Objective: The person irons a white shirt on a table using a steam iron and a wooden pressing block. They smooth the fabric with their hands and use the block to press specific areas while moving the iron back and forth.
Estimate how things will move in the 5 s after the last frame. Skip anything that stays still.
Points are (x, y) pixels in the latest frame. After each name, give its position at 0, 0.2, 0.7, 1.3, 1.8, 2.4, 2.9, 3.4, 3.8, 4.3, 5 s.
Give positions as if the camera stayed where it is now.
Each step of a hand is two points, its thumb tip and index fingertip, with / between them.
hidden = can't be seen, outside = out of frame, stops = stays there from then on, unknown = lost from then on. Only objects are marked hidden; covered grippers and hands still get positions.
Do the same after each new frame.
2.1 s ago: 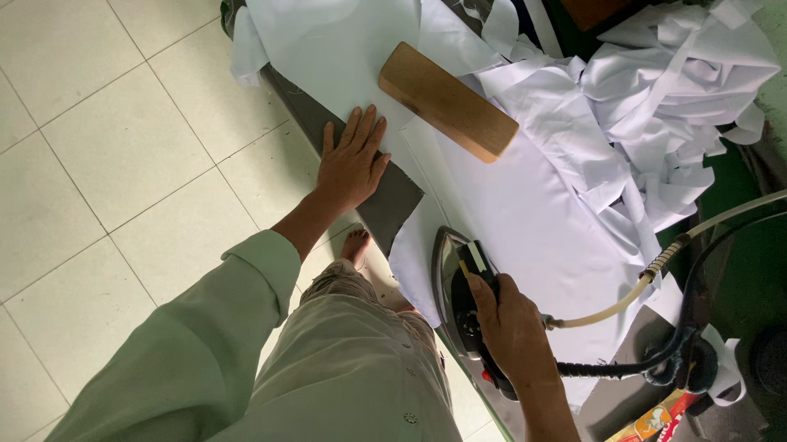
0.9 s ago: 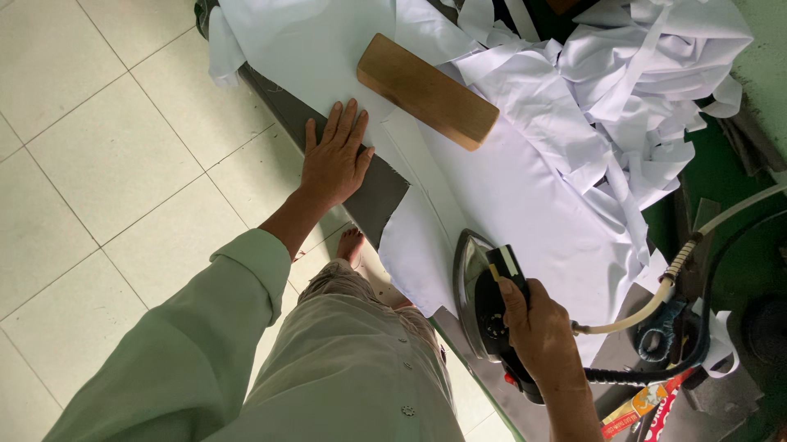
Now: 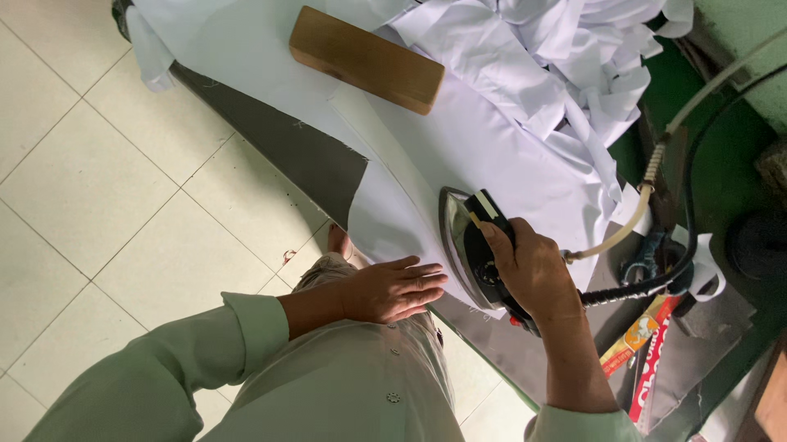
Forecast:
black steam iron: (483, 258) (493, 265) (499, 290) (487, 302) (482, 284) (456, 224) (407, 157) (372, 109) (359, 89) (335, 75) (313, 77)
wooden pressing block: (366, 60) (366, 60) (366, 60) (366, 60) (366, 60) (371, 53) (361, 10) stops
left hand: (425, 310)/(441, 295) (421, 317)/(439, 298) (420, 317)/(438, 298) (428, 197)/(445, 202) (433, 202)/(440, 207) (389, 79)/(406, 46) (332, 93)/(330, 63) (326, 111)/(328, 92) (327, 113)/(329, 99) (306, 111)/(291, 73) (299, 111)/(275, 70)
right hand: (490, 225)/(502, 243) (503, 229)/(510, 250) (515, 257)/(517, 280) (469, 298)/(486, 303) (463, 278)/(482, 287) (448, 201)/(461, 215) (397, 124)/(420, 153) (359, 63)/(390, 105) (346, 35)/(378, 82) (311, 18)/(353, 59) (284, 29)/(330, 70)

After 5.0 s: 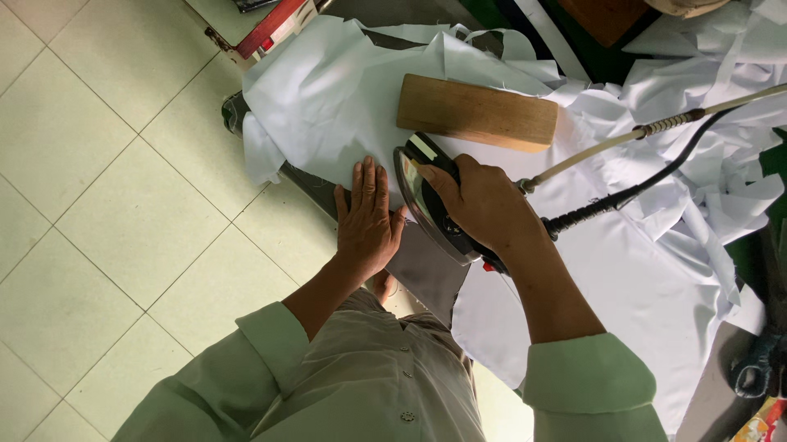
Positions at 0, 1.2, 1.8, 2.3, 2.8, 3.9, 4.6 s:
black steam iron: (445, 200) (492, 253) (529, 313) (515, 247) (489, 211) (571, 320) (618, 370)
wooden pressing block: (477, 113) (477, 113) (477, 113) (480, 111) (485, 109) (471, 168) (528, 286)
left hand: (406, 209)/(384, 169) (437, 240)/(423, 198) (448, 240)/(453, 206) (487, 144)/(518, 104) (493, 141)/(518, 100) (448, 191)/(496, 164) (510, 307)/(556, 312)
right hand: (427, 164)/(455, 185) (486, 217)/(505, 230) (514, 290)/(525, 306) (502, 219)/(504, 246) (472, 177)/(477, 208) (591, 292)/(565, 317) (673, 356)/(631, 380)

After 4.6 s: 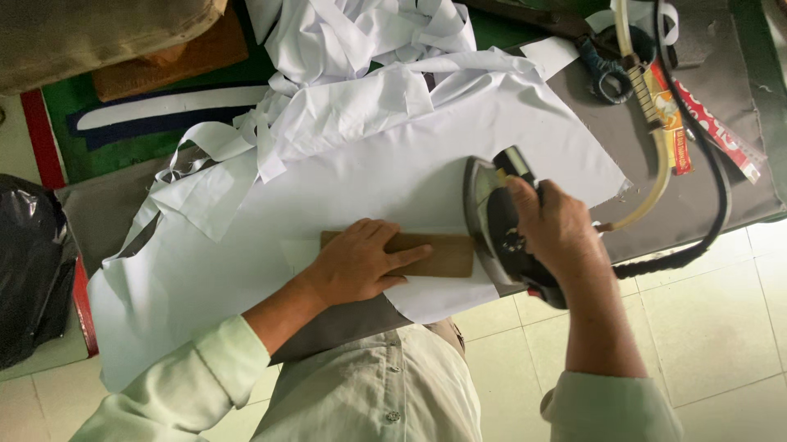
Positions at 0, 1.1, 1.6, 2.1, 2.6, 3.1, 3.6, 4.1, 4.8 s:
black steam iron: (509, 225) (437, 235) (370, 250) (300, 258) (329, 281) (418, 253) (448, 245) (498, 233) (533, 187)
wooden pressing block: (397, 254) (337, 172) (280, 189) (265, 193) (265, 193) (271, 195) (316, 255) (379, 251) (428, 247)
left hand: (406, 281)/(429, 248) (352, 196)/(356, 155) (299, 212)/(296, 169) (285, 213)/(280, 169) (290, 217)/(281, 169) (289, 218)/(284, 169) (332, 283)/(347, 246) (397, 280)/(415, 234) (451, 273)/(464, 223)
right hand: (516, 178)/(528, 215) (419, 250)/(434, 235) (345, 264)/(357, 249) (274, 279)/(292, 259) (302, 302)/(314, 279) (396, 251)/(418, 233) (431, 234)/(454, 220) (487, 219)/(509, 207) (522, 182)/(534, 163)

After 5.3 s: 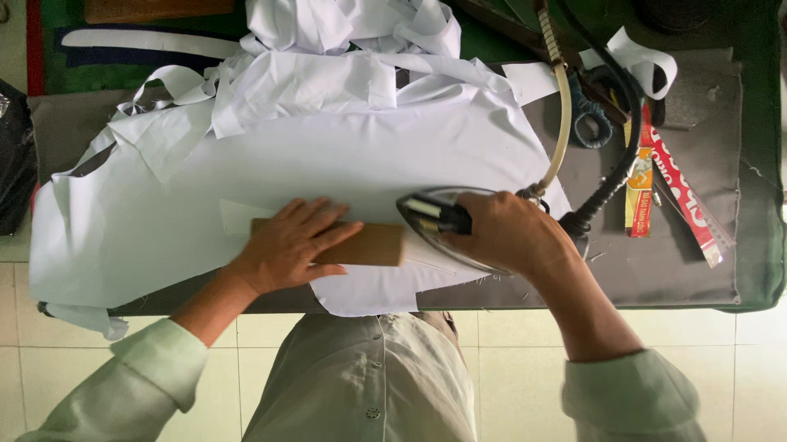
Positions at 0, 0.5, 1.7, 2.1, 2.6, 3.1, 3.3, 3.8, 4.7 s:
black steam iron: (465, 227) (399, 261) (378, 287) (333, 276) (232, 258) (291, 244) (295, 239) (293, 245) (292, 245)
wooden pressing block: (327, 242) (241, 215) (255, 224) (227, 211) (193, 197) (191, 197) (192, 193) stops
left hand: (345, 275)/(359, 228) (265, 247)/(269, 194) (285, 248)/(282, 193) (262, 233)/(247, 179) (224, 215)/(206, 159) (225, 209)/(205, 157) (226, 206)/(205, 154) (228, 205)/(205, 156) (227, 202)/(192, 159)
right hand: (450, 236)/(463, 218) (385, 292)/(396, 266) (333, 317)/(377, 307) (287, 298)/(335, 286) (167, 276)/(225, 270) (236, 263)/(289, 251) (236, 247)/(292, 239) (241, 247)/(300, 239) (238, 243)/(299, 238)

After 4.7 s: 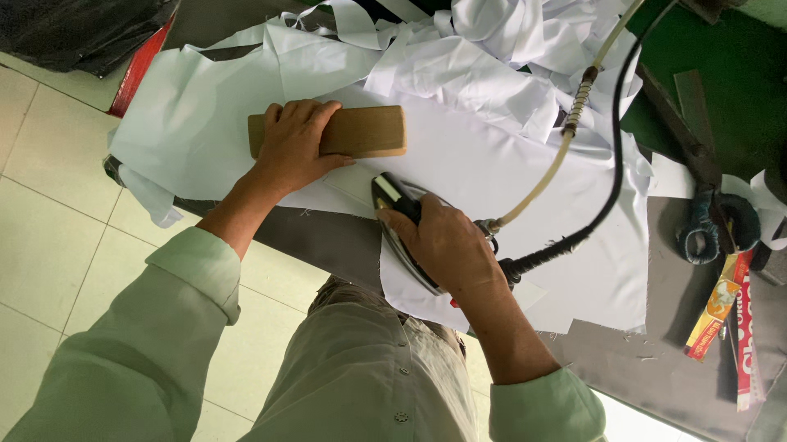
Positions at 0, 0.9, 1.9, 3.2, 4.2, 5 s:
black steam iron: (423, 233) (468, 249) (537, 290) (353, 176) (318, 164) (386, 219)
wooden pressing block: (327, 133) (343, 178) (393, 200) (244, 122) (232, 117) (261, 150)
left hand: (350, 156)/(341, 102) (353, 216)/(369, 159) (401, 235)/(415, 182) (288, 135)/(240, 89) (274, 125)/(220, 85) (278, 177)/(273, 119)
right hand: (383, 210)/(423, 228) (448, 214)/(476, 239) (529, 274)/(550, 299) (308, 151)/(365, 164) (266, 137)/(324, 149) (347, 205)/(399, 208)

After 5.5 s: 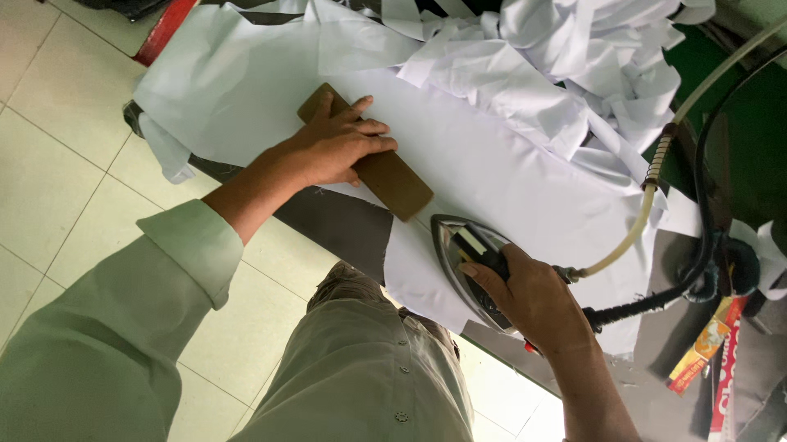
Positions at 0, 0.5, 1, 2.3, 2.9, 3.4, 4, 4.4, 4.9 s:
black steam iron: (486, 270) (542, 313) (585, 345) (558, 339) (507, 274) (491, 280) (462, 274) (407, 228) (378, 212)
wooden pressing block: (365, 152) (432, 208) (476, 276) (421, 182) (406, 128) stops
left hand: (353, 184)/(394, 144) (416, 237)/(462, 206) (457, 298)/(504, 275) (418, 213)/(448, 166) (434, 301)/(449, 275) (437, 349)/(454, 330) (409, 314)/(412, 281) (399, 315)/(404, 289) (392, 312)/(399, 293)
right hand: (470, 264)/(500, 277) (544, 285)/(555, 307) (591, 321)/(602, 342) (542, 325)/(561, 346) (480, 265)/(508, 260) (458, 279)/(487, 274) (434, 260)/(468, 268) (364, 208)/(411, 214) (330, 194)/(379, 195)

